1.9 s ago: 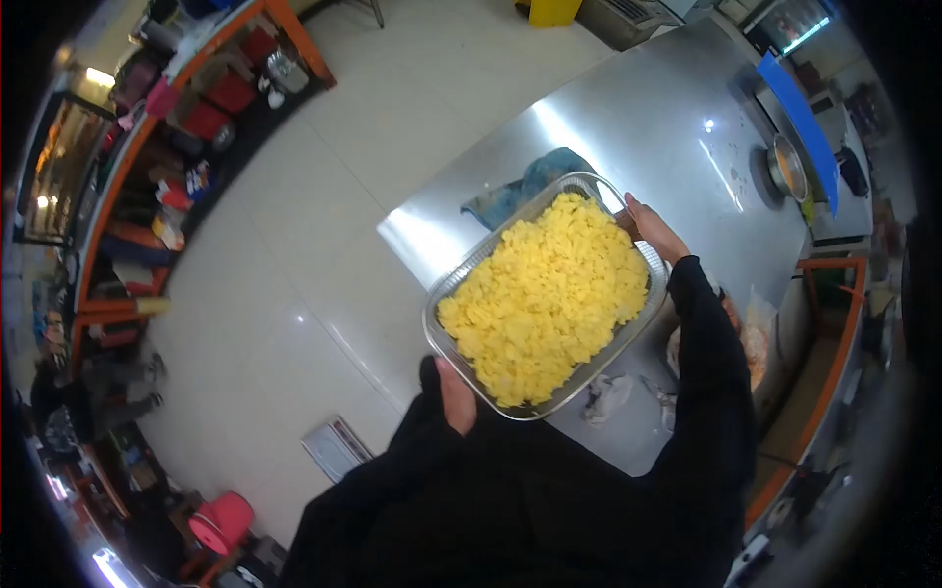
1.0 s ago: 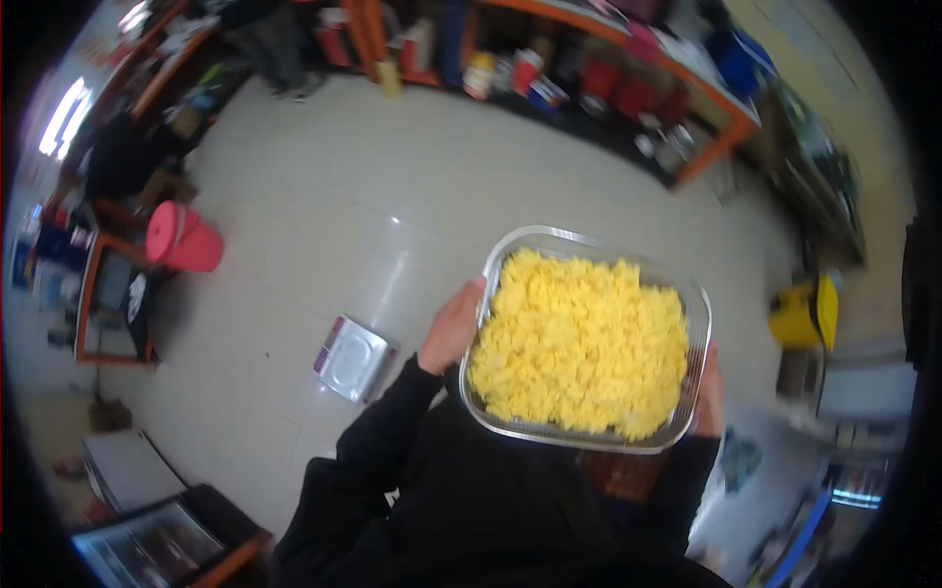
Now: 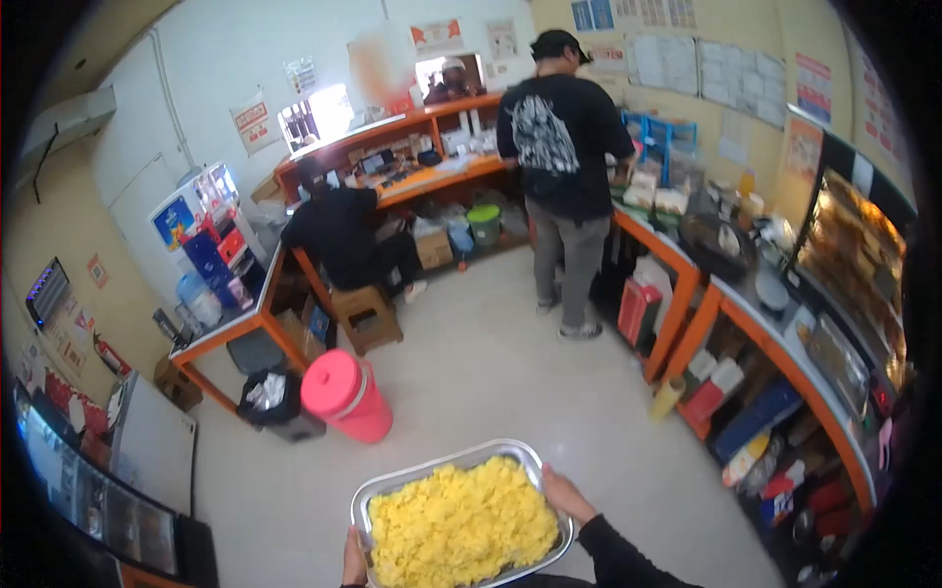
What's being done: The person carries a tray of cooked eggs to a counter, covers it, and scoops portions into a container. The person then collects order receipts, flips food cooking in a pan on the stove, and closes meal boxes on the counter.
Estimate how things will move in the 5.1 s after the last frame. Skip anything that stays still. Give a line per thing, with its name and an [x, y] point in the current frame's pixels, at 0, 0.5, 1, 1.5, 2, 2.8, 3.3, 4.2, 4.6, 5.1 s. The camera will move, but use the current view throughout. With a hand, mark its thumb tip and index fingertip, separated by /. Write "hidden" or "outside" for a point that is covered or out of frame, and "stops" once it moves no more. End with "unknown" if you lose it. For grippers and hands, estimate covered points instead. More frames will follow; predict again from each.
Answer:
metal tray of scrambled eggs: [461, 522] [461, 294] [439, 206] [452, 166] [495, 157] [529, 147] [541, 141] [571, 139] stops
black mesh food cover: hidden hidden hidden [583, 123] [583, 123] [580, 120] [594, 117] [588, 103] [576, 115] [580, 124]
left hand: [346, 525]/[369, 536] [400, 253]/[413, 261] [399, 177]/[406, 182] [420, 136]/[425, 140] [462, 126]/[467, 129] [506, 121]/[507, 129] [521, 117]/[524, 121] [542, 87]/[550, 90] [544, 95]/[546, 95] [547, 93]/[549, 94]
right hand: [546, 464]/[540, 484] [504, 219]/[504, 238] [461, 155]/[462, 166] [469, 127]/[473, 135] [503, 117]/[504, 124] [557, 96]/[559, 96] [576, 98]/[577, 98] [578, 89]/[576, 82] [578, 88]/[575, 84] [573, 102]/[576, 104]

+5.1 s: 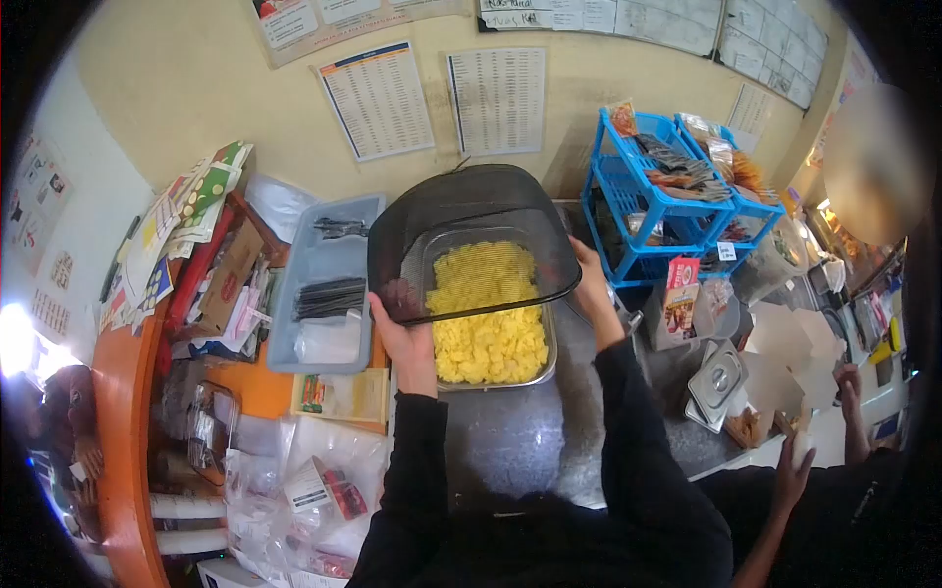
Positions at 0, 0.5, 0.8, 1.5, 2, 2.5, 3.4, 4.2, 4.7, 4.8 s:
black mesh food cover: [471, 243] [484, 305] [485, 313] stops
small steel container of eggs: [709, 397] [709, 397] [709, 397] [709, 397] [695, 394] [668, 399] [627, 412] [624, 414] stops
small steel lid: [717, 381] [717, 381] [717, 381] [717, 381] [709, 377] [700, 393] [680, 422] [693, 447] stops
black scoop: hidden hidden hidden hidden hidden hidden [663, 416] [638, 418] [648, 415] [656, 410]
left hand: [367, 292]/[386, 288] [401, 393]/[414, 389] [423, 408]/[430, 410] [530, 537]/[537, 538] [709, 421]/[707, 416] [682, 420]/[679, 417] [635, 455]/[634, 451] [611, 460]/[611, 455] stops
right hand: [562, 248]/[557, 239] [581, 384]/[568, 373] [561, 392]/[566, 382] [687, 492]/[690, 485] [741, 382]/[745, 383] [734, 398]/[732, 406] [684, 428]/[690, 429] [641, 453]/[647, 446] [660, 437]/[662, 427] [669, 433]/[670, 424]

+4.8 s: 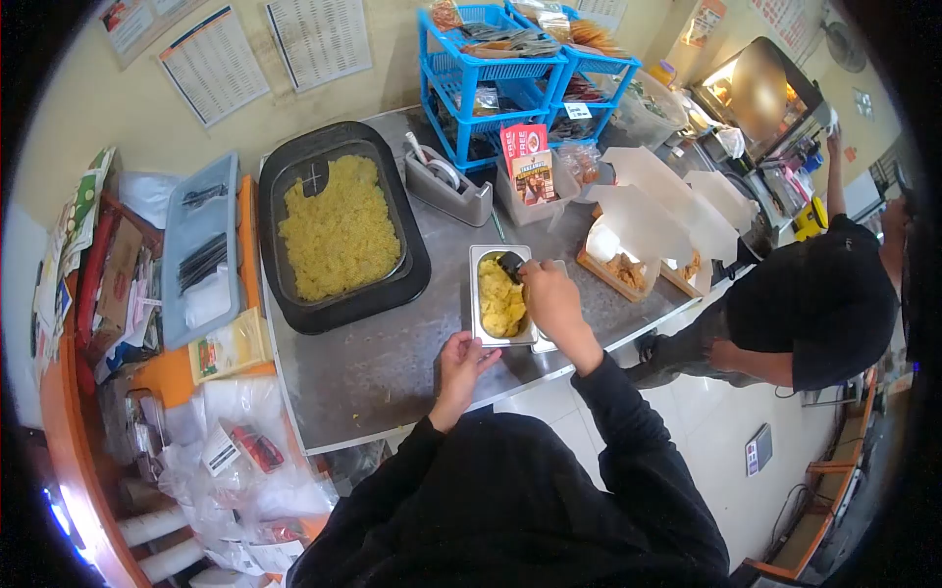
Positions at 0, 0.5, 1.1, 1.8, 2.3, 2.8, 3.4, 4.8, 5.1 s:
small steel container of eggs: [503, 294] [505, 290] [478, 290] [478, 290] [478, 290] [473, 290] [477, 292] [506, 274] [506, 274]
small steel lid: [553, 287] [553, 287] [559, 299] [537, 271] [482, 292] [479, 281] [484, 263] [506, 243] [506, 243]
black scoop: [511, 265] [505, 310] [490, 305] [486, 284] hidden hidden [466, 308] hidden hidden
left hand: [478, 340]/[478, 336] [485, 334]/[484, 328] [471, 335]/[469, 330] [490, 324]/[496, 314] [470, 352]/[460, 334] [461, 318]/[457, 311] [463, 319]/[456, 306] [605, 447]/[597, 442] [644, 437]/[627, 422]
right hand: [534, 287]/[531, 275] [520, 345]/[517, 330] [562, 297]/[570, 288] [545, 271]/[551, 259] [489, 284]/[498, 269] [479, 281]/[487, 267] [529, 279]/[528, 274] [671, 484]/[659, 487] [679, 486]/[674, 488]

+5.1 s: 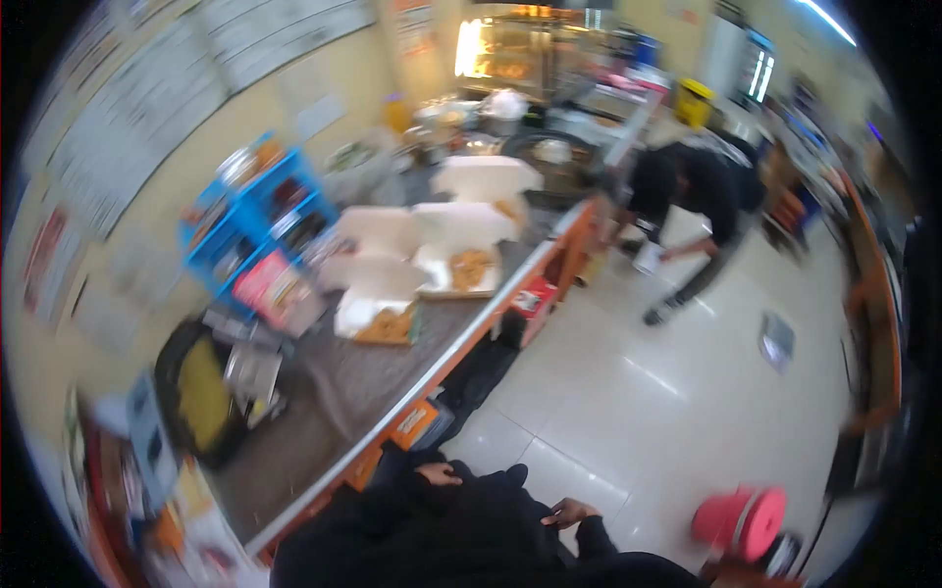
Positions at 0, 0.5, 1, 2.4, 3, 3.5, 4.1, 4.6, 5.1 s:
bagged sauce packets with label: [217, 560] [217, 560] [217, 560] [225, 556] [171, 545] [190, 559] stops
clear plastic bag: hidden hidden hidden hidden [187, 568] [184, 578] outside outside outside
clear plastic bag: hidden hidden hidden hidden hidden hidden [205, 549] [200, 540] [141, 525]
left hand: [461, 483]/[451, 470] [430, 481]/[430, 483] [351, 459]/[362, 461] [185, 573]/[181, 569] [139, 565]/[146, 567] [194, 579]/[195, 580] [208, 578]/[206, 579] outside unknown
right hand: [543, 523]/[551, 522] [507, 443]/[517, 450] [327, 385]/[343, 391] [224, 547]/[223, 547] [193, 562]/[191, 565] [175, 553]/[174, 556] [138, 572]/[136, 573] [135, 570]/[135, 573] unknown

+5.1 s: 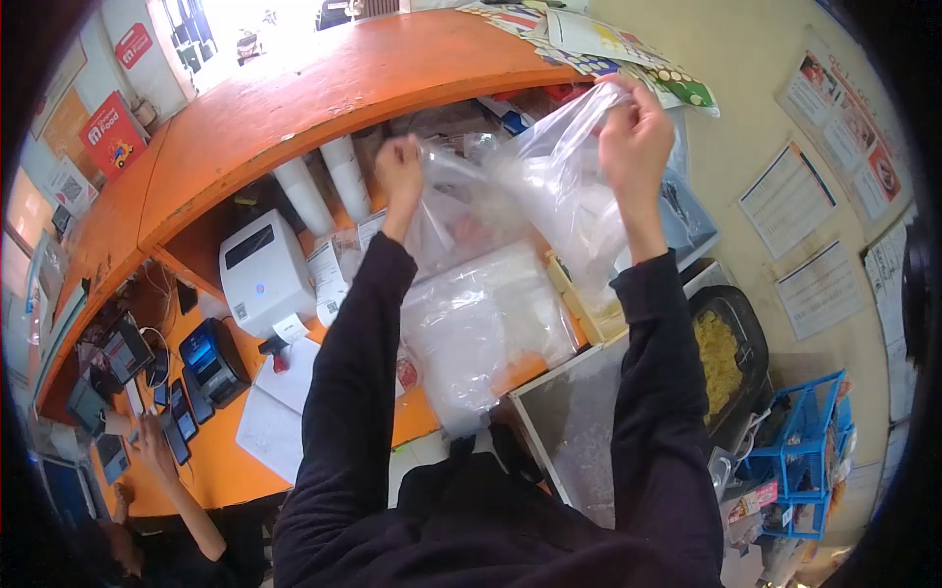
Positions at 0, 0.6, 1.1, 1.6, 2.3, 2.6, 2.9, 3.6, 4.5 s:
clear plastic bag: [449, 206] [656, 280] [682, 511] outside [614, 536] [632, 533] [646, 474] [612, 440] [630, 443]
clear plastic bag: [567, 191] [504, 317] [497, 328] stops
left hand: [412, 139]/[414, 150] [629, 138]/[615, 131] [685, 520]/[669, 517] [531, 558]/[521, 560] [565, 515]/[569, 500] [622, 528]/[618, 514] [559, 461]/[551, 455] [581, 406]/[580, 392] [607, 416]/[627, 407]
right hand: [615, 100]/[601, 86] [524, 372]/[515, 356] [638, 547]/[687, 494] outside outside/[606, 584] [654, 510]/[675, 491] [690, 471]/[706, 463] [620, 485]/[644, 462] [646, 476]/[660, 456]

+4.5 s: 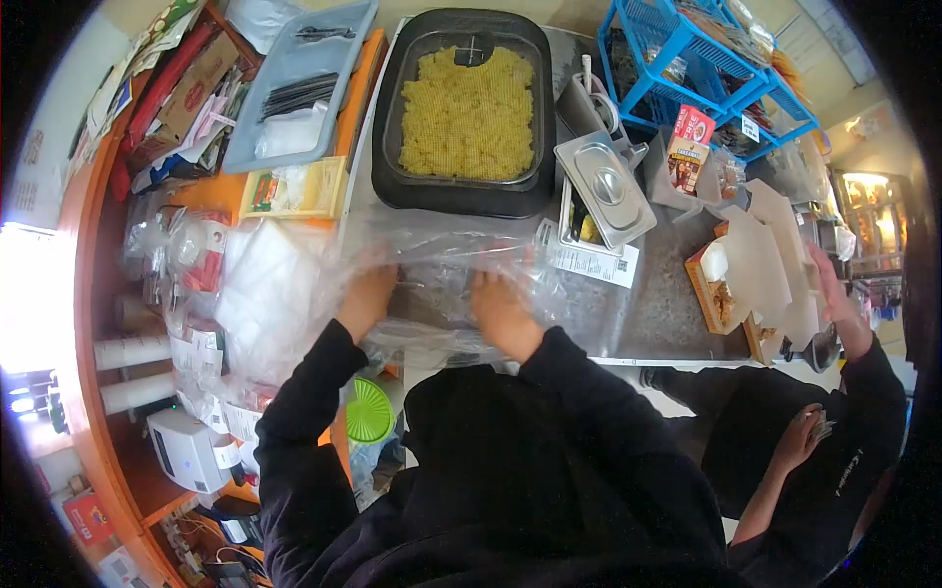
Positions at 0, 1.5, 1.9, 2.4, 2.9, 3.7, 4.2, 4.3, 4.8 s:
clear plastic bag: [442, 282] [468, 308] stops
printed order receipt: hidden [247, 526] [247, 526] [247, 526] [234, 540] [260, 563] [295, 581] outside outside
left hand: [384, 292]/[393, 260] [464, 533]/[475, 520] [438, 587]/[437, 581] outside [229, 583]/[218, 580] outside outside outside outside
right hand: [486, 304]/[479, 266] [493, 546]/[494, 540] outside outside [268, 586]/[240, 572] [267, 579]/[239, 567] outside outside outside

